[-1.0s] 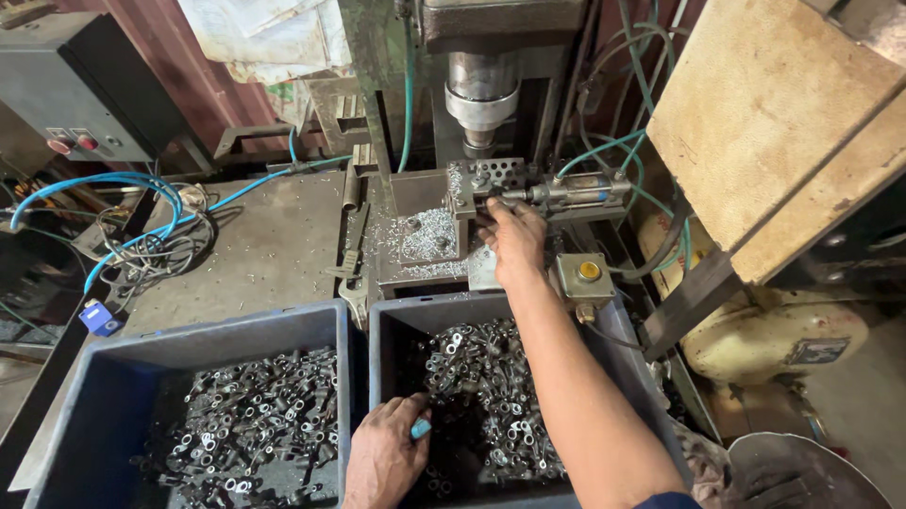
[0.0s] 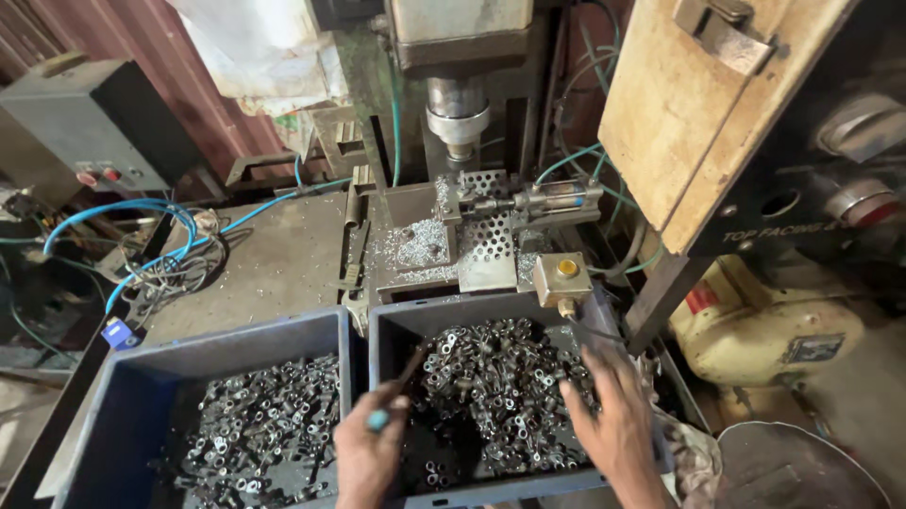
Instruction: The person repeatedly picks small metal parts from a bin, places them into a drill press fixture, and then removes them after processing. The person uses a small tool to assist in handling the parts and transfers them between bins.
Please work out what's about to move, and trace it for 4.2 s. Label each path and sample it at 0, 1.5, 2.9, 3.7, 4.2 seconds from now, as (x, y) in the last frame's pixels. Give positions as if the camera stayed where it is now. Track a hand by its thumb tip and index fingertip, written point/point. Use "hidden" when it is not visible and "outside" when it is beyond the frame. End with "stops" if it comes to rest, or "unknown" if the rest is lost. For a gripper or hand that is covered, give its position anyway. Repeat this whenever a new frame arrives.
small file with blue handle: (395, 392) (290, 432) (270, 423) (459, 429) (423, 415)
small dark metal part: hidden hidden (299, 440) (493, 461) (617, 376)
left hand: (396, 404)/(389, 383) (300, 434)/(297, 444) (311, 450)/(306, 437) (468, 483)/(469, 466) (425, 431)/(423, 396)
right hand: (565, 384)/(587, 347) (579, 414)/(584, 403) (534, 428)/(530, 410) (501, 476)/(487, 464) (610, 390)/(615, 369)

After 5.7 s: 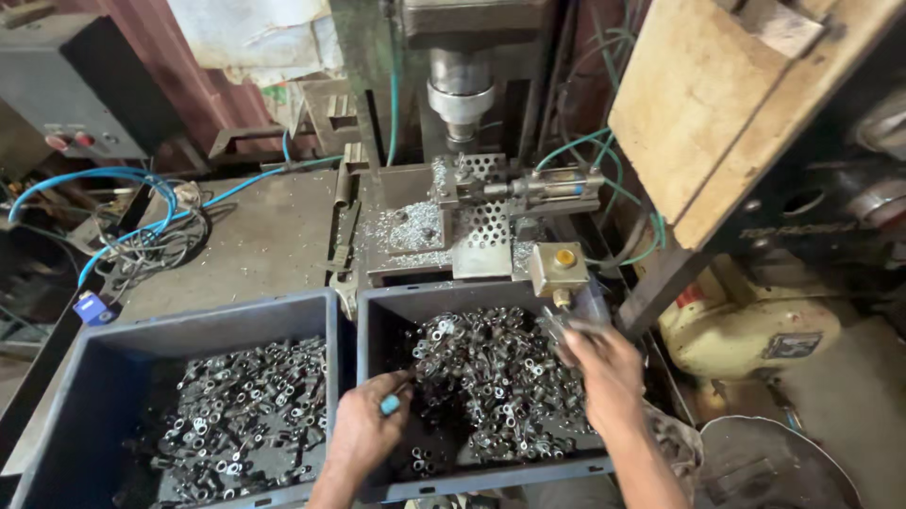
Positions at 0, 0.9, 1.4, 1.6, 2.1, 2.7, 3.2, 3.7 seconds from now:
small file with blue handle: (399, 394) (412, 399) (412, 395) (414, 398) (413, 395) (395, 378) (262, 353) (277, 383)
small dark metal part: (466, 189) (474, 208) (471, 215) (545, 251) (556, 296) (522, 361) (541, 419) (542, 415)
small dark metal part: (556, 329) (469, 191) stops
left hand: (406, 392)/(406, 376) (413, 401)/(414, 373) (411, 402)/(414, 374) (411, 407)/(414, 374) (410, 409)/(413, 373) (398, 389)/(398, 365) (271, 383)/(272, 370) (284, 412)/(284, 421)
right hand: (571, 339)/(570, 327) (488, 202)/(492, 201) (486, 208)/(486, 200) (541, 255)/(546, 239) (542, 300)/(553, 271) (517, 373)/(514, 350) (531, 427)/(535, 406) (532, 426)/(537, 403)

